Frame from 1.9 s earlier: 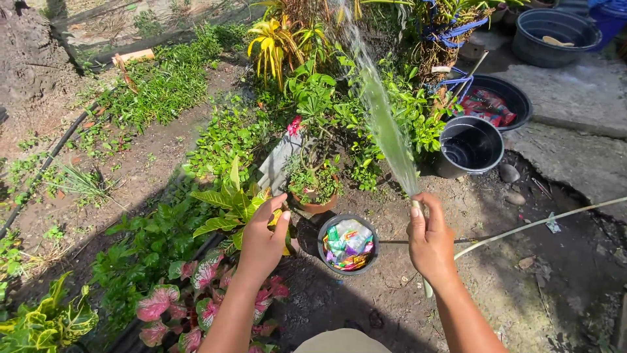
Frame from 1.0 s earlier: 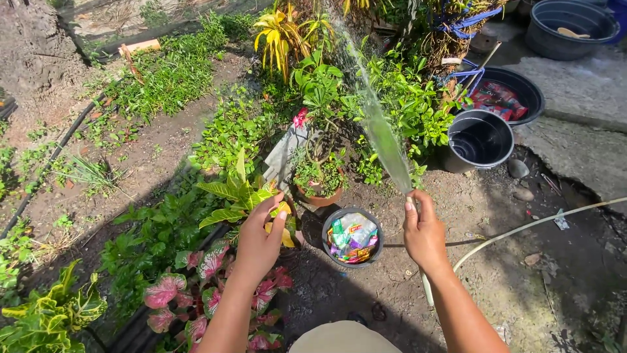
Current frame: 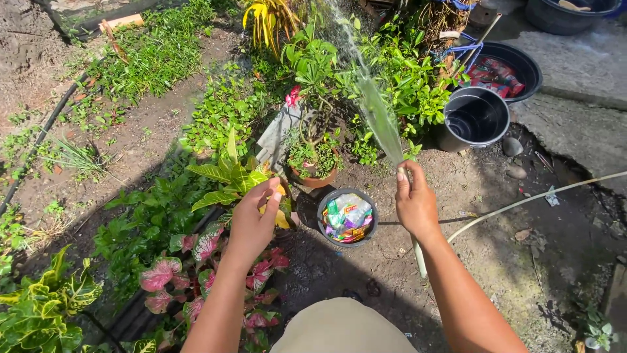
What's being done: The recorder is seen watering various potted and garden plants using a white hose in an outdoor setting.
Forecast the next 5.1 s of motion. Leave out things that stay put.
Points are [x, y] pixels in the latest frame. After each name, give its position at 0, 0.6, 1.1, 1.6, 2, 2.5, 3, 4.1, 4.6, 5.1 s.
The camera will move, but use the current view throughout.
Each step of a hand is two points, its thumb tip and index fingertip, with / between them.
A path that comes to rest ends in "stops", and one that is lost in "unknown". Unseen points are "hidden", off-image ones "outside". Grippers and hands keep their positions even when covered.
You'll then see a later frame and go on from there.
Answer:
white garden hose: [465, 227] [468, 224] [452, 244] [464, 237] [460, 232] [446, 232] [437, 245] [470, 250] [481, 255] [486, 252]
left hand: [278, 195]/[276, 180] [274, 172]/[279, 171] [368, 190]/[379, 194] [391, 183]/[402, 192] [384, 141]/[393, 158] [387, 138]/[388, 165] [382, 156]/[381, 179] [391, 176]/[391, 196] [411, 186]/[408, 206] [410, 187]/[410, 206]
right hand: [398, 176]/[401, 167] [403, 160]/[408, 154] [371, 182]/[375, 174] [398, 184]/[401, 170] [386, 198]/[379, 209] [375, 197]/[371, 209] [364, 211]/[363, 222] [382, 217]/[372, 234] [397, 227]/[386, 244] [400, 226]/[390, 244]

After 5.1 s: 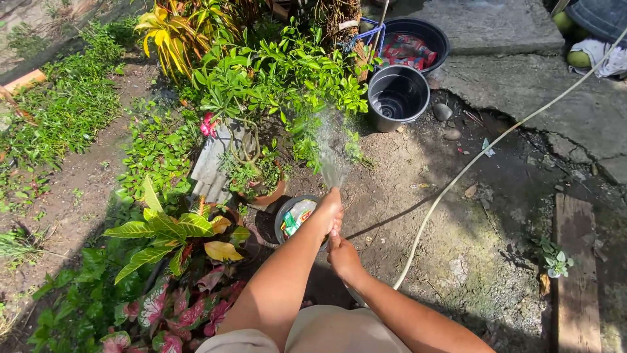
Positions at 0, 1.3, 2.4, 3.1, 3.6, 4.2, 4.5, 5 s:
white garden hose: [419, 233] [405, 222] [405, 219] [409, 219] [406, 231] [408, 232] [410, 229] [416, 231]
left hand: [335, 187]/[338, 209] [342, 152]/[343, 179] [339, 160]/[339, 182] [339, 160]/[338, 185] [344, 161]/[343, 186] [343, 161]/[342, 186] [343, 164]/[343, 189] [343, 167]/[342, 191]
right hand: [333, 231]/[329, 252] [331, 207]/[324, 221] [330, 210]/[323, 222] [329, 212]/[322, 225] [333, 212]/[325, 226] [333, 213]/[326, 229] [334, 216]/[327, 232] [334, 216]/[326, 235]

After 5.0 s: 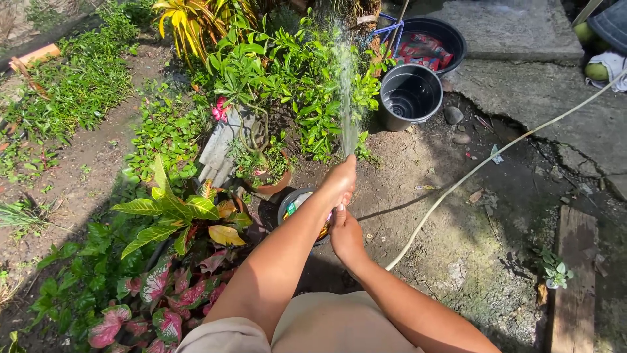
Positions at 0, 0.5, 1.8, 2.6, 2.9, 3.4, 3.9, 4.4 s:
white garden hose: [421, 224] [415, 211] [276, 197] [351, 248] [269, 255] [225, 322] outside outside
left hand: [352, 156]/[350, 180] [357, 153]/[353, 178] [273, 188]/[290, 197] [217, 304]/[223, 294] outside/[199, 344] outside outside outside
right hand: [340, 205]/[331, 223] [342, 204]/[337, 221] [278, 210]/[267, 190] [272, 241]/[258, 233] [272, 263]/[256, 251] [235, 329]/[214, 318] outside outside

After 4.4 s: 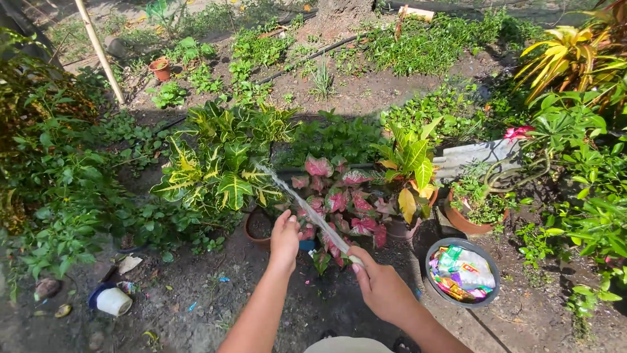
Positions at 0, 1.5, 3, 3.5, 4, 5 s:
white garden hose: [357, 262] outside outside outside outside outside
left hand: [294, 218]/[292, 211] [276, 325]/[269, 309] outside outside outside outside
right hand: [354, 271]/[350, 252] outside outside outside outside outside/[520, 344]

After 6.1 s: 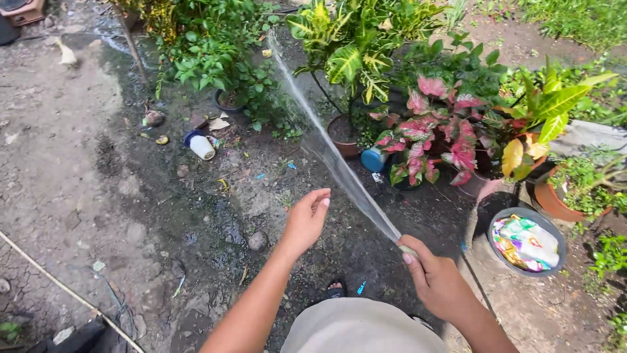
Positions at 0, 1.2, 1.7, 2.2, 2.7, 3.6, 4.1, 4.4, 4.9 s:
white garden hose: [408, 251] [365, 231] [339, 239] [341, 242] [366, 218] [357, 131] [452, 290] [450, 299] [448, 344]
left hand: [327, 202]/[328, 192] [288, 218]/[279, 204] [241, 223]/[238, 208] [240, 222]/[237, 205] [246, 211]/[240, 192] [243, 201]/[238, 182] [252, 192]/[246, 172] [275, 196]/[268, 174] [297, 229]/[292, 207]
right hand: [405, 259]/[401, 242] [363, 236]/[358, 223] [336, 245]/[335, 232] [337, 247]/[335, 232] [362, 222]/[360, 204] [352, 135]/[351, 119] [348, 128]/[347, 115] [351, 142]/[350, 129] [358, 194]/[357, 180]

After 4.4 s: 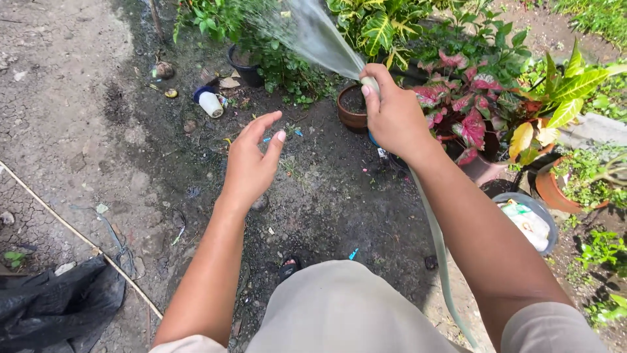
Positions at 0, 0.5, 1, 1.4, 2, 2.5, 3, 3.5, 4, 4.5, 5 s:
white garden hose: [440, 250] [430, 290] [420, 308] [410, 323] [398, 280] outside outside outside [434, 320] [442, 304] [472, 205]
left hand: [283, 135]/[277, 112] [300, 169]/[297, 148] [286, 195]/[282, 174] [302, 213]/[303, 195] [382, 222]/[392, 225] [467, 183]/[474, 202] [510, 182]/[509, 203] [412, 79]/[408, 90] [392, 83]/[391, 95] [387, 89]/[389, 100] [441, 118]/[449, 127]
right hand: [365, 88]/[365, 75] [364, 142]/[365, 128] [381, 186]/[381, 173] [366, 200]/[368, 186] [376, 190]/[388, 168] outside outside outside outside [490, 341]/[483, 336] [456, 129]/[463, 113]

